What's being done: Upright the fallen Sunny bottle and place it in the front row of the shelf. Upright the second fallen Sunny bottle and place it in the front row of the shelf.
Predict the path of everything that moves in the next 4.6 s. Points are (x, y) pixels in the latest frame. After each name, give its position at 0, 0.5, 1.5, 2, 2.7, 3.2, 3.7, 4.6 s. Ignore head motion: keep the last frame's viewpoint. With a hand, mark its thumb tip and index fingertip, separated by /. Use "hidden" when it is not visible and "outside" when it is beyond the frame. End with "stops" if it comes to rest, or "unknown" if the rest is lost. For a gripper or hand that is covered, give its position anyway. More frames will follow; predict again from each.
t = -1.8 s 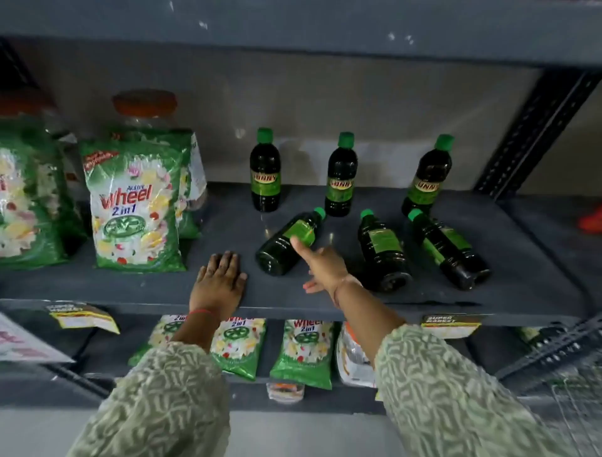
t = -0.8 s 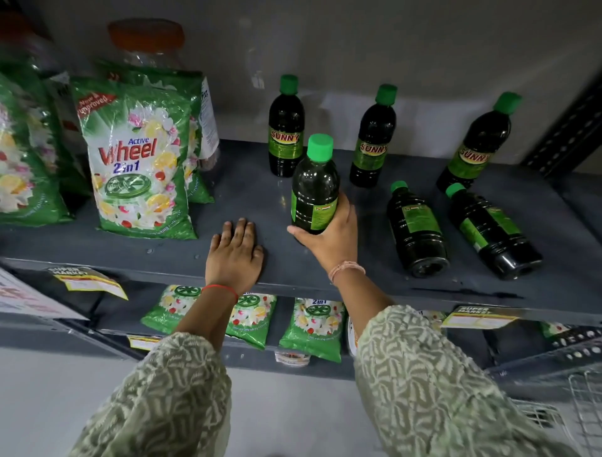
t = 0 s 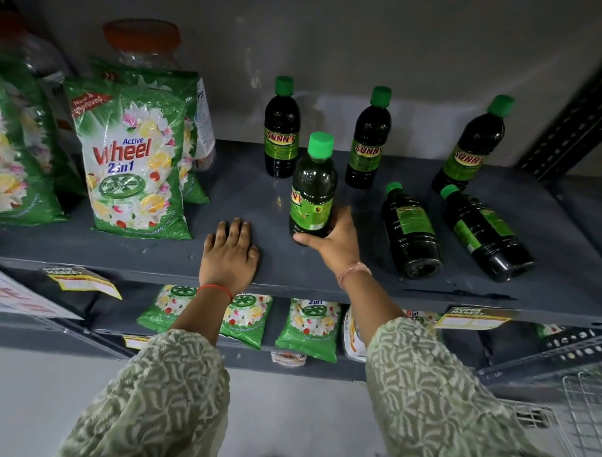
dark Sunny bottle with green cap: (313, 188) (311, 189) (317, 224) (315, 228) stops
dark Sunny bottle with green cap: (411, 231) (411, 231) (411, 231) (411, 231) (384, 203) (384, 206) (379, 204) (378, 232)
right hand: (295, 236)/(320, 213) (297, 239)/(327, 213) (300, 280)/(324, 253) (384, 220)/(430, 212) (358, 236)/(395, 211) (361, 245)/(394, 213) (367, 251)/(390, 209) (370, 282)/(382, 254)

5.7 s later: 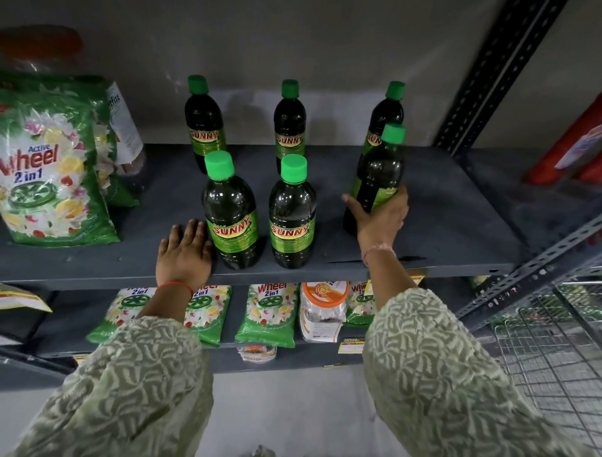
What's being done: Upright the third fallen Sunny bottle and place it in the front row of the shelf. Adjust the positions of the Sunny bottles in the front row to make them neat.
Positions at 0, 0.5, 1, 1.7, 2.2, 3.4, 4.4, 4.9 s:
dark Sunny bottle with green cap: (293, 215) (293, 215) (293, 215) (293, 215) (293, 215) (292, 214) (304, 210) (309, 210)
dark Sunny bottle with green cap: (377, 181) (361, 182) (361, 178) (355, 177) (347, 208) (362, 213) (426, 212) (426, 212)
left hand: (206, 241)/(199, 219) (207, 240)/(200, 217) (209, 241)/(202, 219) (205, 240)/(199, 217) (207, 240)/(200, 218) (311, 257)/(287, 241) (318, 256)/(285, 232) (255, 254)/(215, 233)
right hand: (342, 195)/(390, 186) (332, 203)/(397, 176) (334, 216)/(376, 185) (335, 221)/(360, 200) (339, 251)/(353, 223) (341, 258)/(367, 231) (394, 261)/(443, 237) (294, 261)/(320, 228)

